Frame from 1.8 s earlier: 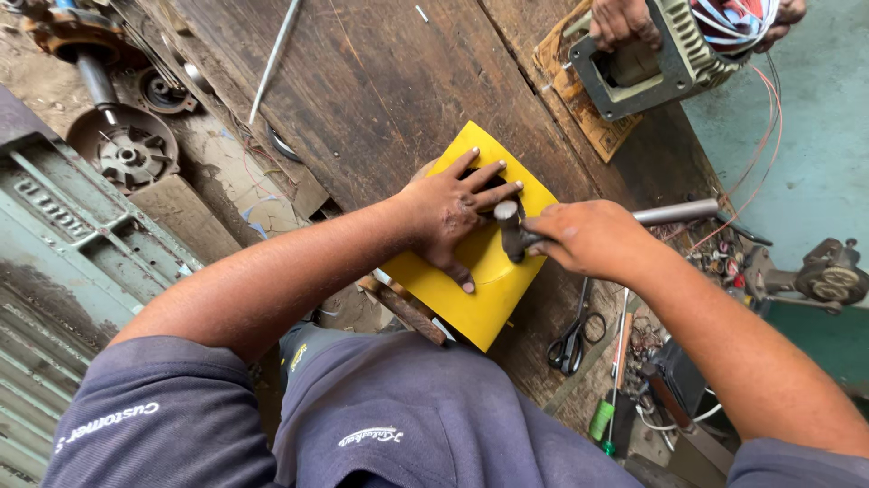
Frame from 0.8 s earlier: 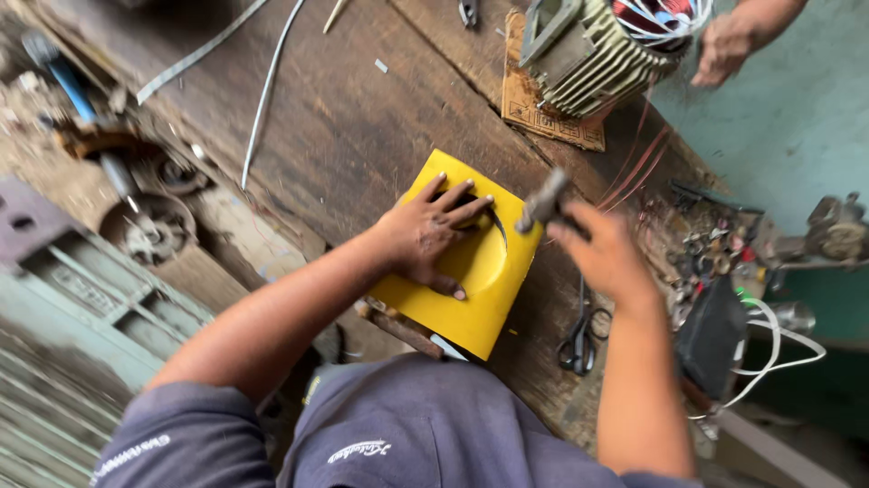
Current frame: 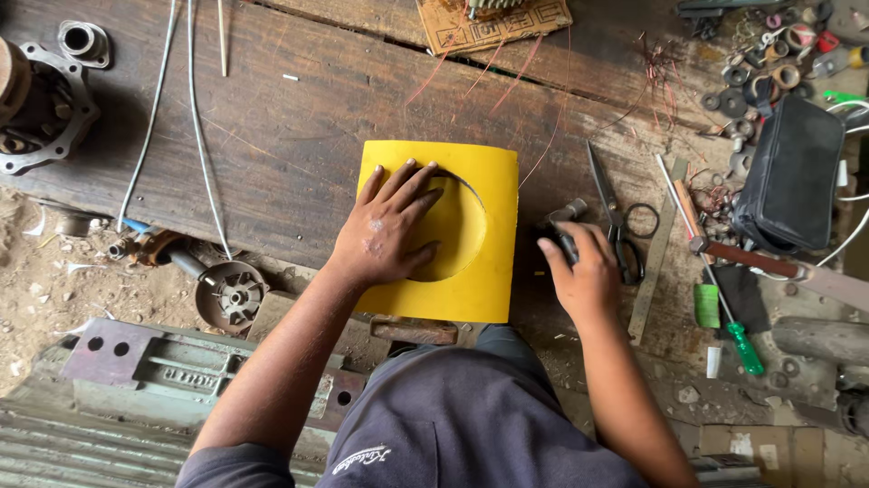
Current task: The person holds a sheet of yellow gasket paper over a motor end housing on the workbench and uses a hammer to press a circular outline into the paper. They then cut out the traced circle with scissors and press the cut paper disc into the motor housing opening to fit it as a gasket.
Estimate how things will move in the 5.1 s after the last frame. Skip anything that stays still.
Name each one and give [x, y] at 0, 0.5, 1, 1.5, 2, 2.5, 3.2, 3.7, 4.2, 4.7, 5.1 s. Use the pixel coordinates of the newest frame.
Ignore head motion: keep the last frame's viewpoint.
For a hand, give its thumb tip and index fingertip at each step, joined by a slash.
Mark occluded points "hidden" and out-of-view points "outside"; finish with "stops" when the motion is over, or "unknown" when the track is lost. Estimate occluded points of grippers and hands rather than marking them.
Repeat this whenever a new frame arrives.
yellow gasket paper sheet: [489, 190] [489, 190] [489, 190] [489, 190] [478, 184] [477, 183] [479, 180] [471, 180] [473, 177] [457, 162] [449, 154]
yellow paper disc: [448, 228] [448, 228] [448, 228] [448, 228] [448, 228] [448, 228] [448, 228] [448, 228] [448, 228] [415, 225] [411, 230]
left hand: [433, 251]/[437, 190] [433, 249]/[436, 191] [431, 250]/[434, 192] [429, 252]/[431, 194] [384, 212]/[395, 181] [388, 214]/[361, 172] [447, 208]/[426, 184] [384, 204]/[359, 192] [358, 208]/[345, 198] [340, 192]/[337, 186] [341, 202]/[345, 185]
right hand: [542, 240]/[561, 221] [480, 225]/[506, 186] [486, 231]/[500, 198] [483, 232]/[497, 198] [482, 230]/[494, 201] [483, 229]/[497, 199] [480, 225]/[492, 198] [492, 214]/[506, 176] [486, 220]/[504, 164] [474, 218]/[485, 166] [471, 218]/[479, 167]

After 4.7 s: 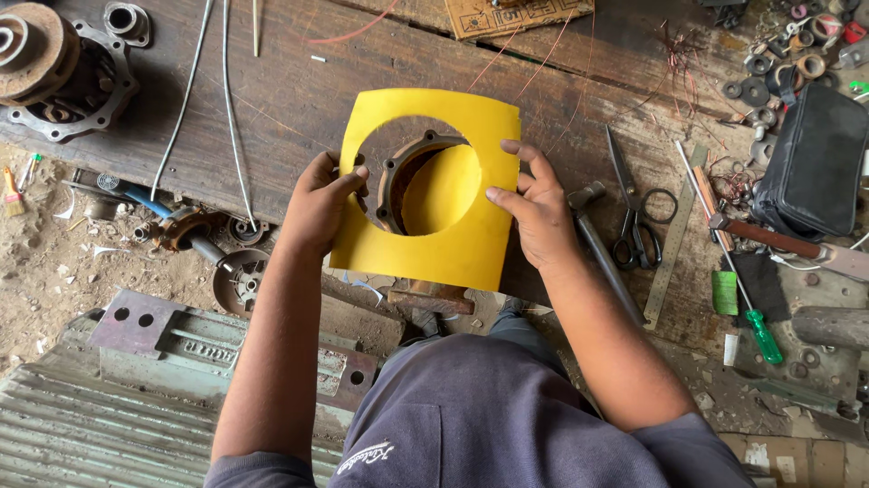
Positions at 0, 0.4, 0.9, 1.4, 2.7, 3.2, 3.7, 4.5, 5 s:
black-handled scissors: [630, 207] [630, 207] [630, 207] [630, 207] [630, 207] [630, 207] [615, 206] [596, 341] [602, 343]
yellow gasket paper sheet: [482, 136] [478, 126] [503, 77] [549, 110] [562, 206] [477, 197] [496, 177] [468, 133] [464, 141]
yellow paper disc: [443, 190] [438, 193] [412, 163] [470, 185] [604, 323] [486, 304] [515, 294] [505, 263] [502, 262]
left hand: [364, 168]/[362, 163] [366, 176]/[370, 160] [314, 164]/[348, 143] [404, 193]/[406, 157] [443, 285]/[446, 273] [366, 296]/[368, 292] [385, 275]/[392, 264] [358, 247]/[376, 232] [361, 247]/[386, 235]
right hand: [494, 197]/[507, 146] [492, 197]/[501, 147] [534, 177]/[543, 117] [568, 190]/[576, 149] [598, 259]/[591, 218] [620, 272]/[628, 259] [593, 234]/[602, 221] [616, 388]/[577, 351] [633, 373]/[569, 354]

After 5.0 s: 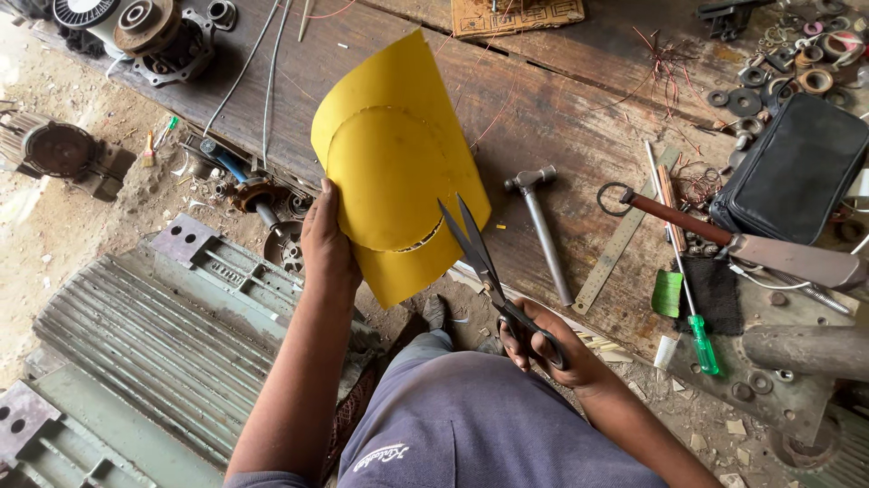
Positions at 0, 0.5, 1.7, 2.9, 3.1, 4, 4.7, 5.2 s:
black-handled scissors: [496, 291] [500, 289] [498, 279] [428, 206] [419, 206] [408, 199] [412, 207] [410, 217]
yellow gasket paper sheet: [421, 108] [410, 104] [431, 137] [402, 62] [397, 56] [390, 58] [396, 66] [390, 72]
yellow paper disc: [386, 179] [377, 176] [393, 215] [365, 139] [361, 132] [357, 137] [358, 144] [357, 150]
left hand: [322, 182]/[351, 181] [315, 190]/[343, 182] [328, 216]/[353, 209] [309, 130]/[318, 157] [307, 122]/[315, 150] [305, 128]/[321, 148] [302, 130]/[326, 140] [295, 140]/[321, 142]
right hand: [542, 343]/[504, 328] [552, 331]/[509, 326] [540, 339]/[512, 321] [457, 274]/[466, 260] [443, 271]/[455, 260] [435, 267]/[448, 257] [448, 274]/[448, 262] [459, 284]/[443, 275]

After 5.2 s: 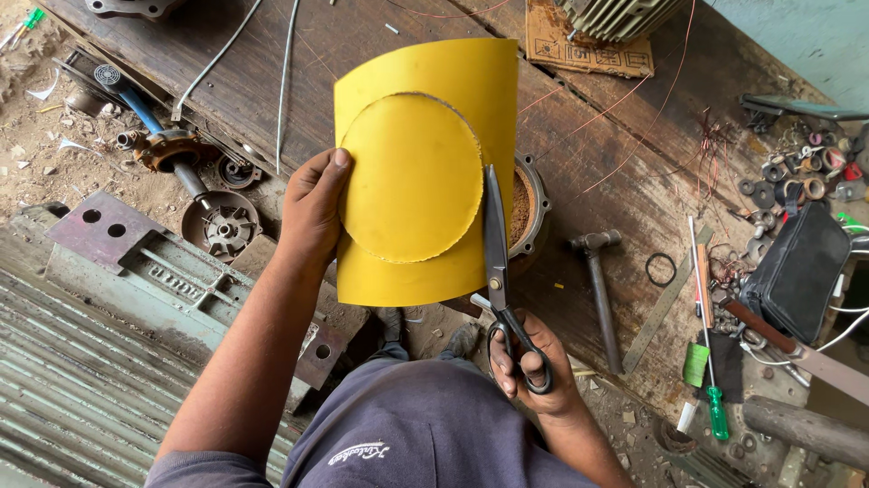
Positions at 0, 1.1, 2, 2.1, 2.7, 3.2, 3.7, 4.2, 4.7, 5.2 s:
black-handled scissors: [497, 285] [499, 286] [508, 291] [506, 297] [570, 301] [571, 319] stops
yellow gasket paper sheet: [475, 98] [486, 111] [481, 110] [479, 107] [504, 136] [557, 192] [568, 251] [563, 263] [601, 310] [632, 299]
yellow paper disc: [411, 178] [414, 192] [407, 189] [405, 185] [425, 202] [481, 253] [489, 308] [494, 328] [400, 274] [330, 112]
left hand: [339, 154]/[362, 155] [343, 162]/[368, 161] [335, 154]/[358, 156] [333, 154]/[356, 151] [360, 166]/[383, 168] [429, 214]/[442, 218] [439, 306]/[433, 300] [436, 309]/[444, 310] [347, 291]/[350, 272] [320, 119]/[301, 97]
right hand: [539, 362]/[501, 336] [534, 363]/[505, 335] [533, 370]/[516, 337] [537, 376]/[518, 343] [554, 331]/[585, 322] [564, 256]/[562, 236] [579, 290]/[580, 281] [561, 318]/[577, 292] [620, 364]/[627, 327] [640, 370]/[656, 336]

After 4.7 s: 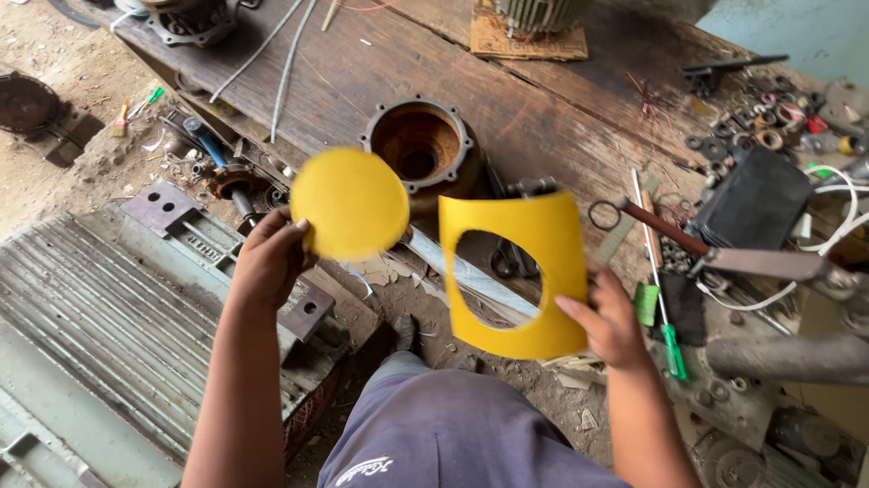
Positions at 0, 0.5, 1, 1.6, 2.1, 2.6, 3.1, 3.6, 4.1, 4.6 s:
yellow gasket paper sheet: [543, 251] [569, 236] [484, 122] [492, 149] [489, 147] [488, 145] [489, 146] [489, 147] [486, 144] [481, 147]
yellow paper disc: [349, 205] [312, 98] [302, 70] stops
left hand: [304, 215]/[312, 205] [304, 103]/[296, 94] [358, 153]/[375, 150] [388, 172]/[386, 162] [389, 172]/[384, 159] [390, 167]/[384, 156] [392, 168]/[380, 160] [390, 168]/[380, 154] [387, 167]/[383, 136] [384, 169]/[384, 142]
right hand: [566, 303]/[570, 266] [580, 302]/[593, 268] [489, 188]/[500, 172] [491, 207]/[512, 191] [491, 210]/[512, 181] [487, 204]/[492, 185] [488, 194]/[498, 186] [489, 196]/[495, 179] [485, 197]/[492, 177] [482, 204]/[489, 183]

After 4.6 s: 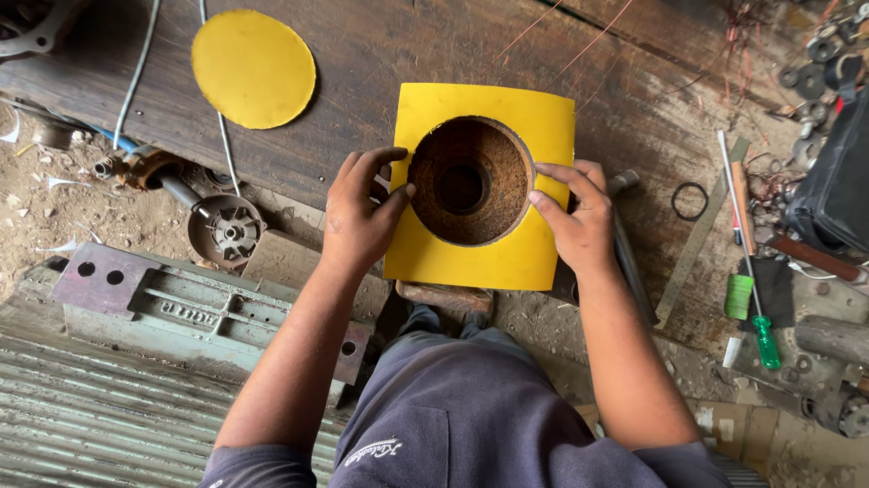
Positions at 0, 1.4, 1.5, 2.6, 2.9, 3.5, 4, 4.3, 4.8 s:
left hand: [410, 190]/[400, 151] [411, 204]/[404, 166] [411, 204]/[404, 167] [412, 206]/[404, 170] [412, 204]/[403, 168] [410, 203]/[403, 168] [406, 198]/[384, 161] [409, 194]/[403, 160] [421, 187]/[406, 133]
right hand: [533, 198]/[540, 170] [540, 209]/[545, 187] [541, 209]/[546, 186] [541, 209]/[549, 185] [540, 208]/[548, 186] [523, 221]/[542, 185] [522, 219]/[539, 186] [528, 208]/[538, 180] [523, 182]/[542, 151]

